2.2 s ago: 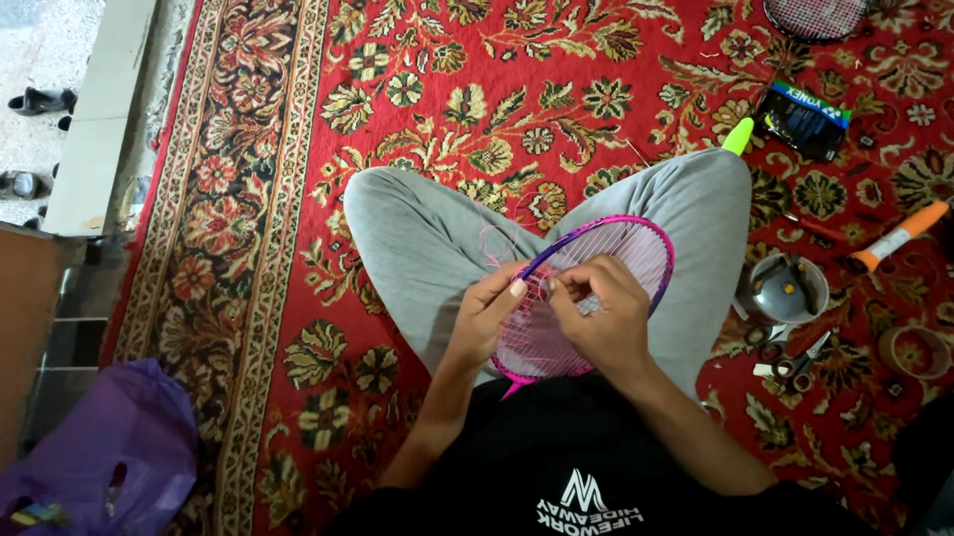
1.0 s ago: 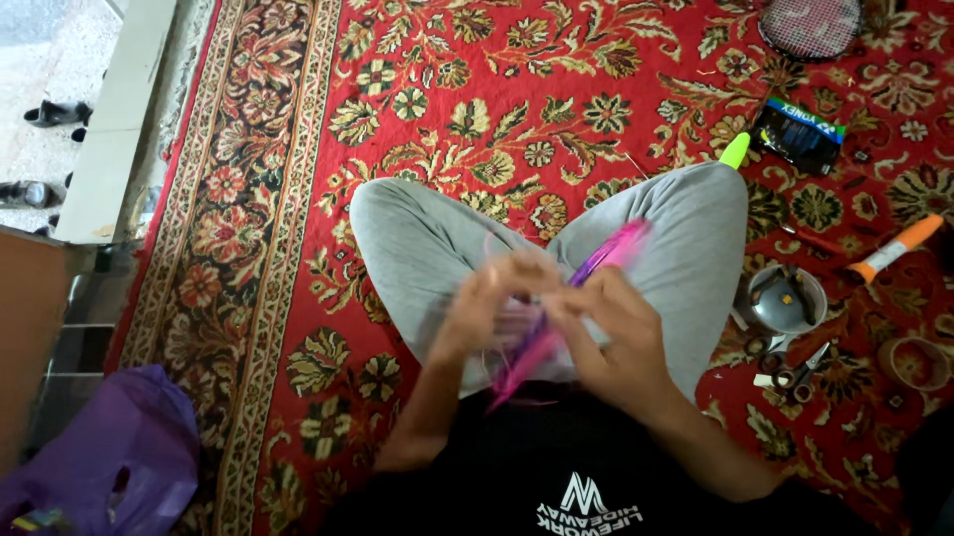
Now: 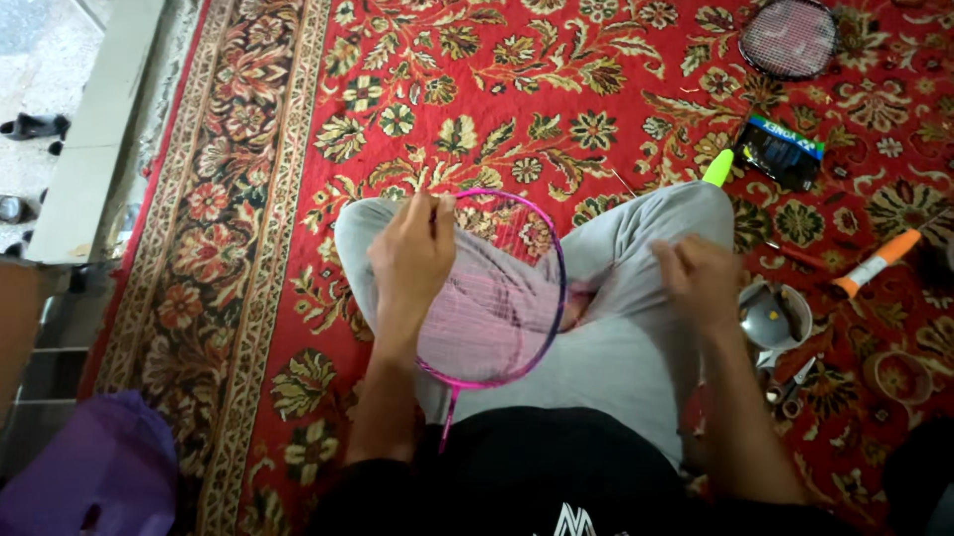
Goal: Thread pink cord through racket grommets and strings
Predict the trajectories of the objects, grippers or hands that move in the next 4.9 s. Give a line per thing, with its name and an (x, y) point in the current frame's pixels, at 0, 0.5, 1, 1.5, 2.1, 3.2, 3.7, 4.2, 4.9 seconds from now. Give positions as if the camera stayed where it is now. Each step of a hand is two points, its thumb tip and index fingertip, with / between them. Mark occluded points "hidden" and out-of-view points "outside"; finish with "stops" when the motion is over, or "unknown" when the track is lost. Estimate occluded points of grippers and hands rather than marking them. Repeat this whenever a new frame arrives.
pink and purple badminton racket: (483, 290) (500, 286) (471, 286) (483, 284) (525, 278) (537, 276) (508, 266) (532, 274) (514, 266)
thin pink cord: (596, 286) (566, 311) (594, 308) (598, 319) (607, 294) (622, 301) (631, 292) (622, 307) (604, 301)
left hand: (449, 206)/(439, 220) (468, 200)/(458, 213) (440, 196)/(435, 211) (457, 193)/(450, 208) (502, 189)/(489, 199) (508, 183)/(497, 196) (473, 175)/(465, 192) (500, 180)/(490, 193) (480, 175)/(466, 194)
right hand: (652, 247)/(672, 270) (574, 325)/(575, 303) (667, 336)/(660, 349) (674, 306)/(665, 323) (601, 297)/(607, 301) (621, 295)/(619, 299) (689, 282)/(691, 281) (623, 287)/(614, 273) (663, 258)/(648, 222)

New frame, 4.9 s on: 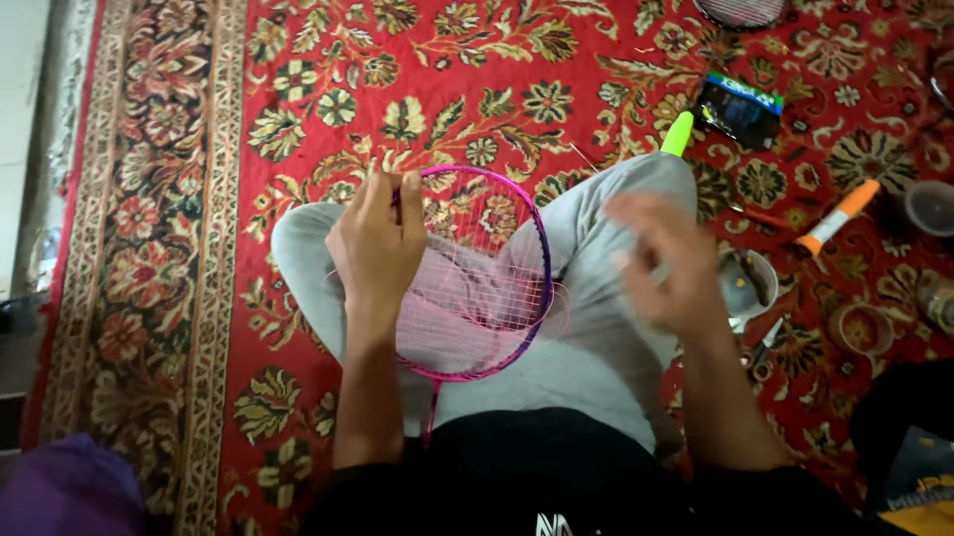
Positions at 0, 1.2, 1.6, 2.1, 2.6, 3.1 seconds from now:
pink and purple badminton racket: (465, 274) (457, 276) (467, 279) (453, 275) (441, 269) (461, 270)
thin pink cord: (563, 302) (561, 293) (564, 299) (552, 297) (559, 274) (552, 275)
left hand: (416, 178)/(404, 199) (400, 179)/(393, 200) (412, 184)/(406, 205) (395, 184)/(387, 208) (378, 187)/(376, 218) (403, 185)/(394, 204)
right hand: (621, 252)/(603, 215) (628, 249)/(604, 201) (577, 282)/(563, 282) (610, 237)/(596, 198) (624, 225)/(614, 216) (560, 272)/(543, 243)

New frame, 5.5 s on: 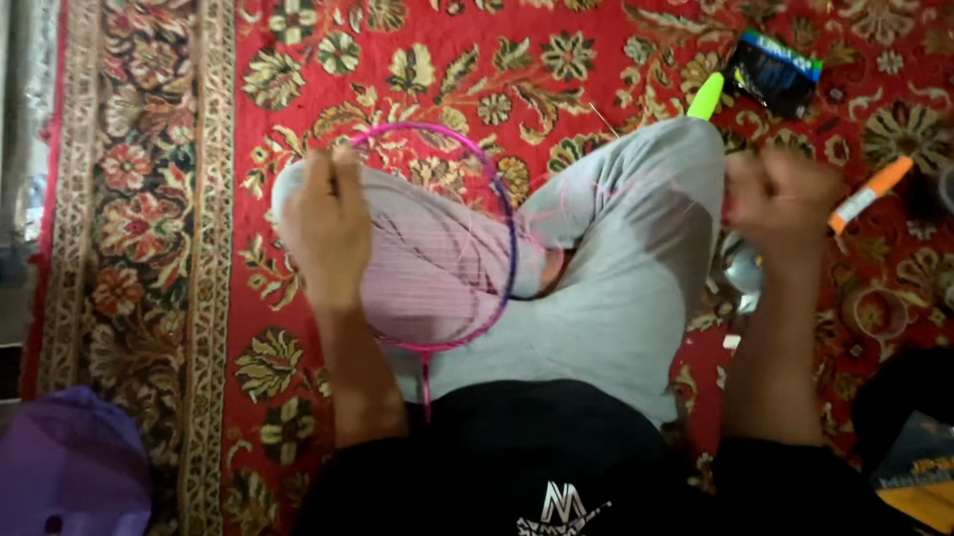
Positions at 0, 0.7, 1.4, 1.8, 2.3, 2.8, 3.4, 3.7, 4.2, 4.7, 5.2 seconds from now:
pink and purple badminton racket: (426, 238) (448, 235) (479, 246) (453, 236) (484, 242) (478, 240) (483, 242) (471, 244) (472, 241) (471, 241) (480, 243)
thin pink cord: (596, 201) (583, 227) (595, 275) (582, 216) (596, 264) (586, 241) (577, 230) (576, 288) (581, 271) (562, 266) (577, 254)
left hand: (344, 147)/(347, 180) (385, 148)/(378, 179) (412, 145)/(399, 183) (383, 134)/(370, 182) (427, 140)/(414, 176) (428, 148)/(415, 171) (430, 150)/(418, 175) (418, 149)/(405, 175) (417, 152)/(407, 173) (416, 151)/(404, 173) (427, 155)/(416, 176)
right hand: (742, 153)/(757, 195) (696, 151)/(682, 158) (586, 238)/(571, 234) (714, 146)/(714, 103) (637, 250)/(656, 296) (625, 221)/(652, 236) (605, 202)/(619, 182) (614, 255)/(611, 298) (663, 202)/(652, 188) (555, 253)/(568, 238) (619, 207)/(594, 193)

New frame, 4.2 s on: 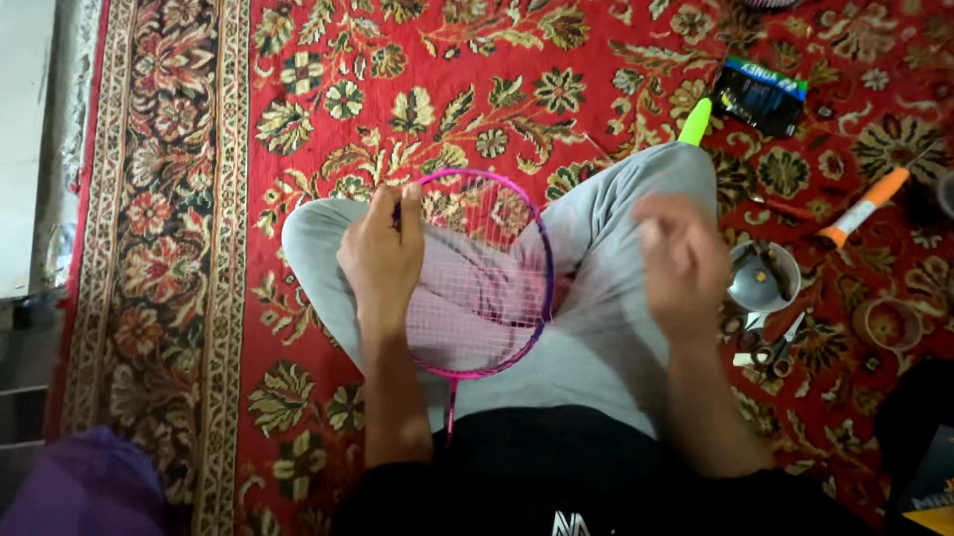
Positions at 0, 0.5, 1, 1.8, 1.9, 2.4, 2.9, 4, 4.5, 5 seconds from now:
pink and purple badminton racket: (471, 274) (471, 273) (479, 274) (488, 278) (490, 275) (513, 265) (517, 257) (425, 243) (422, 257) (422, 257)
thin pink cord: (574, 298) (557, 293) (572, 282) (582, 262) (585, 254) (605, 243) (602, 235) (603, 242) (605, 237) (597, 201)
left hand: (415, 194)/(407, 213) (414, 193)/(404, 213) (424, 196)/(415, 216) (442, 207)/(433, 227) (443, 218)/(440, 233) (450, 262)/(470, 269) (460, 299)/(476, 281) (373, 240)/(324, 198) (482, 246)/(483, 241) (446, 175)/(463, 165)
right hand: (646, 229)/(635, 216) (549, 281)/(561, 267) (609, 235)/(584, 223) (594, 251)/(637, 264) (595, 245)/(634, 259) (604, 231)/(642, 245) (598, 226)/(636, 240) (695, 188)/(679, 178) (735, 162)/(733, 160) (748, 173)/(749, 170)

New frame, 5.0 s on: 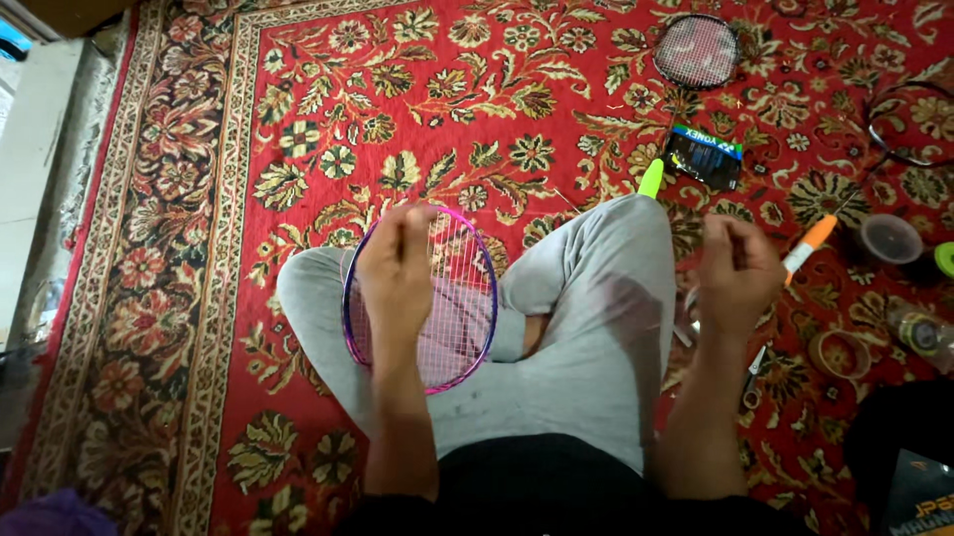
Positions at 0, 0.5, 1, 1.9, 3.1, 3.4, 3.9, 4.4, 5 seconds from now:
pink and purple badminton racket: (420, 299) (420, 299) (420, 299) (420, 299) (420, 299) (420, 299) (433, 300) (463, 312) (464, 316)
thin pink cord: (574, 246) (617, 254) (623, 254) (619, 235) (616, 258) (628, 294) (552, 321) (565, 321) (557, 328)
left hand: (443, 224)/(458, 216) (534, 236)/(546, 222) (514, 217)/(525, 207) (612, 227)/(605, 186) (607, 262)/(621, 251) (602, 309)/(611, 307) (392, 236)/(385, 247) (420, 235)/(415, 253) (421, 237)/(419, 259)
right hand: (700, 221)/(701, 219) (671, 240)/(676, 235) (720, 235)/(727, 232) (627, 241)/(630, 239) (625, 256)/(628, 253) (693, 222)/(682, 227) (567, 269)/(573, 262) (585, 268)/(578, 266) (560, 326)/(565, 332)

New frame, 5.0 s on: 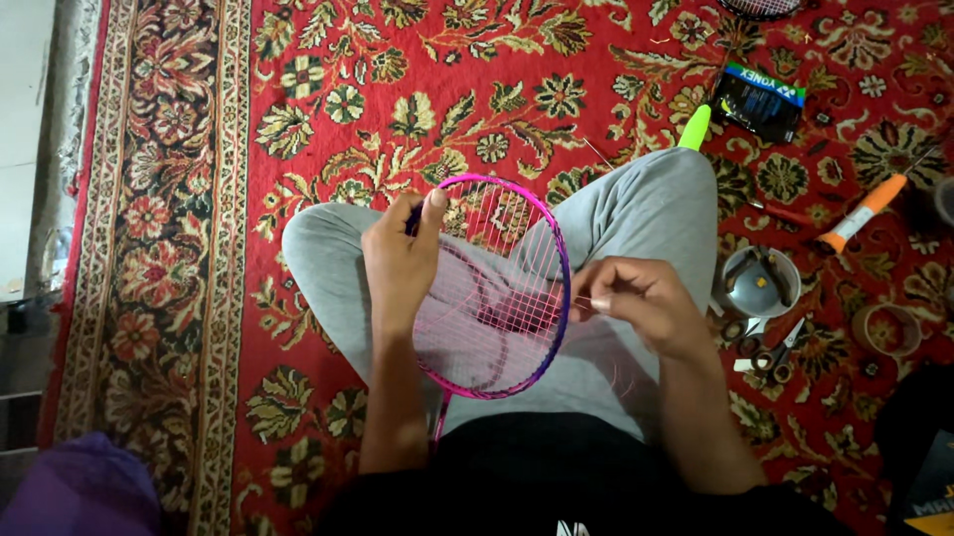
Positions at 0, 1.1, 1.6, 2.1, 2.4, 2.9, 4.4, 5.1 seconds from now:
pink and purple badminton racket: (486, 286) (481, 289) (496, 287) (491, 292) (491, 291) (499, 288) (506, 295) (516, 294)
thin pink cord: (590, 307) (584, 302) (596, 299) (600, 308) (597, 304) (597, 306) (625, 348) (625, 348)
left hand: (440, 199)/(438, 222) (371, 231)/(441, 209) (478, 257)/(559, 269) (497, 254)/(569, 277) (505, 253)/(562, 272) (514, 269)/(552, 283) (425, 275)/(450, 265) (492, 304)/(469, 266)
right hand: (594, 305)/(598, 311) (578, 293)/(586, 291) (589, 286)/(594, 284) (593, 284)/(595, 285) (591, 282)/(593, 283) (594, 293)/(594, 270) (575, 294)/(576, 232) (578, 277)/(581, 208)

